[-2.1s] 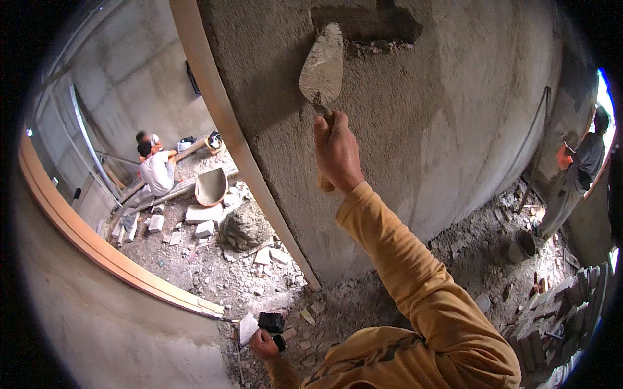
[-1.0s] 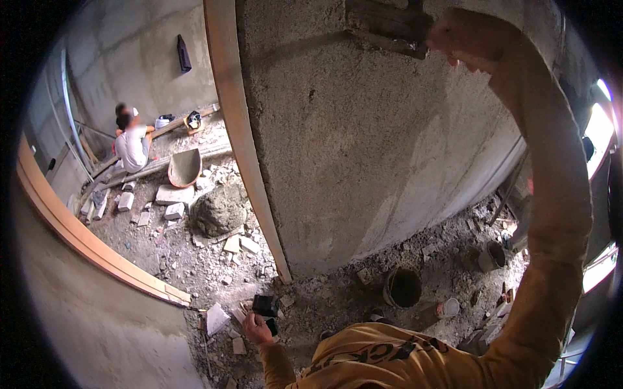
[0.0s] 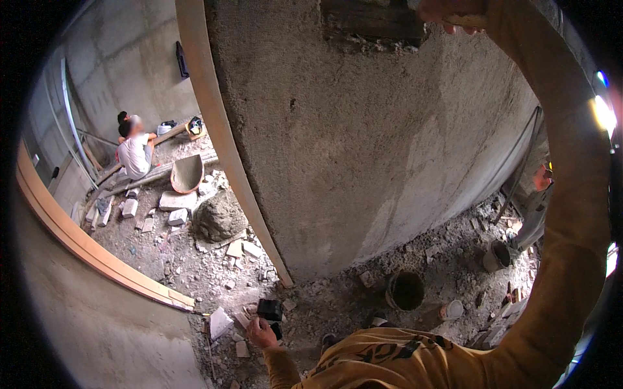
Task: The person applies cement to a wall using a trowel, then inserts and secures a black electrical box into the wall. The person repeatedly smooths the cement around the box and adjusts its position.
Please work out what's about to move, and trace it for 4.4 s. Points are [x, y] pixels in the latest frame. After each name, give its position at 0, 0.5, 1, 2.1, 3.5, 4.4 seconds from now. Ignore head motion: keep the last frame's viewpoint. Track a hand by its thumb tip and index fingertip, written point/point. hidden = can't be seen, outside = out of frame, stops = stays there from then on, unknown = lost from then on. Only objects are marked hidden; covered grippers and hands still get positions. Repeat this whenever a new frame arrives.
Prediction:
steel trowel with wooden handle: [380, 16] [467, 62] [425, 282] hidden hidden hidden
black square electrical box: [270, 309] [279, 307] [340, 277] [358, 16] [338, 21] [333, 19]
black square electrical box: [274, 331] [282, 328] [331, 295] [293, 60] hidden hidden
left hand: [260, 320]/[258, 319] [270, 317]/[265, 315] [325, 284]/[324, 281] [313, 36]/outside [319, 24]/outside [313, 28]/outside
right hand: [414, 21]/[418, 23] [490, 69]/[485, 66] [435, 286]/[435, 285] [376, 13]/[384, 5] [354, 20]/[354, 15] [348, 28]/[351, 24]

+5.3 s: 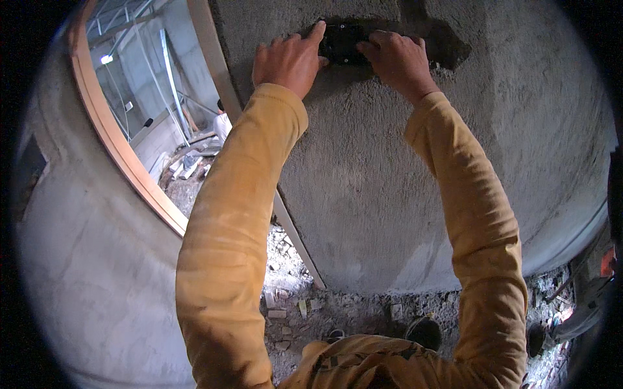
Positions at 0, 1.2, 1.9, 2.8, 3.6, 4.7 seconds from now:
black square electrical box: hidden [409, 75] [408, 76] [407, 74] [442, 107] [413, 77]
left hand: [320, 57]/[317, 24] [334, 33]/[324, 24] [337, 26]/[325, 28] [336, 34]/[327, 22] [323, 56]/[316, 31] [335, 60]/[325, 24]
right hand: [360, 47]/[373, 46] [370, 34]/[388, 35] [370, 35]/[391, 34] [368, 38]/[386, 38] [412, 61]/[420, 56] [383, 36]/[383, 38]

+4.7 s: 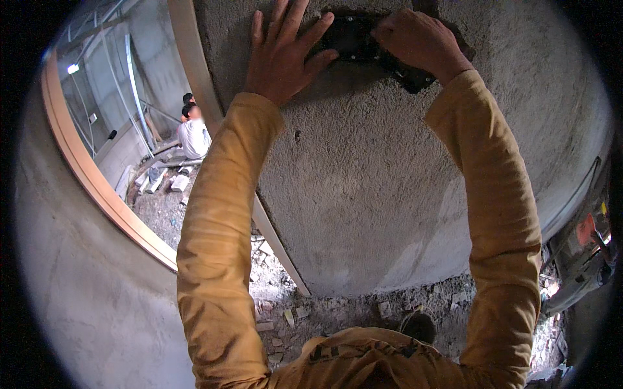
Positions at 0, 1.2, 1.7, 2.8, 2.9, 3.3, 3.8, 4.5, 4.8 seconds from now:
black square electrical box: [413, 76] [414, 75] [424, 74] [390, 290] [390, 282] [401, 237] [428, 194] [426, 169] [422, 160]
left hand: [337, 53]/[328, 14] [340, 57]/[337, 17] [345, 59]/[324, 8] [379, 301]/[373, 290] [385, 293]/[380, 280] [393, 256]/[384, 239] [416, 216]/[402, 198] [411, 189]/[396, 175] [409, 180]/[394, 166]
right hand: [385, 32]/[382, 34] [377, 37]/[385, 34] [385, 35]/[395, 34] [394, 267]/[387, 275] [396, 259]/[388, 268] [429, 220]/[420, 206] [450, 211]/[445, 198] [450, 187]/[443, 177] [450, 179]/[441, 170]

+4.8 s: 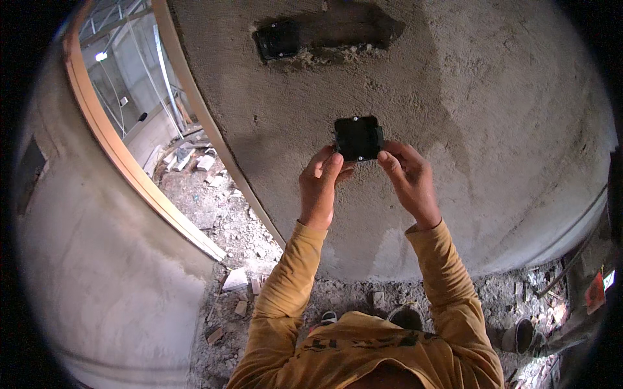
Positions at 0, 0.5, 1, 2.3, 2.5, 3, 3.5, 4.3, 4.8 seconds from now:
black square electrical box: [357, 138] [371, 94] [357, 29] [353, 35] [354, 30] stops
left hand: [336, 155]/[337, 145] [348, 115]/[337, 93] [319, 41]/[317, 36] [335, 39]/[332, 48] [337, 36]/[333, 47] [337, 33]/[332, 43] [239, 40]/[242, 40] [334, 31]/[327, 29] [333, 29]/[328, 29]
right hand: [384, 156]/[382, 149] [393, 97]/[397, 105] [376, 27]/[382, 33] [367, 32]/[379, 39] [370, 29]/[381, 37] [370, 28]/[378, 36] [378, 34]/[380, 28] [387, 40]/[376, 30] [369, 34]/[374, 25]

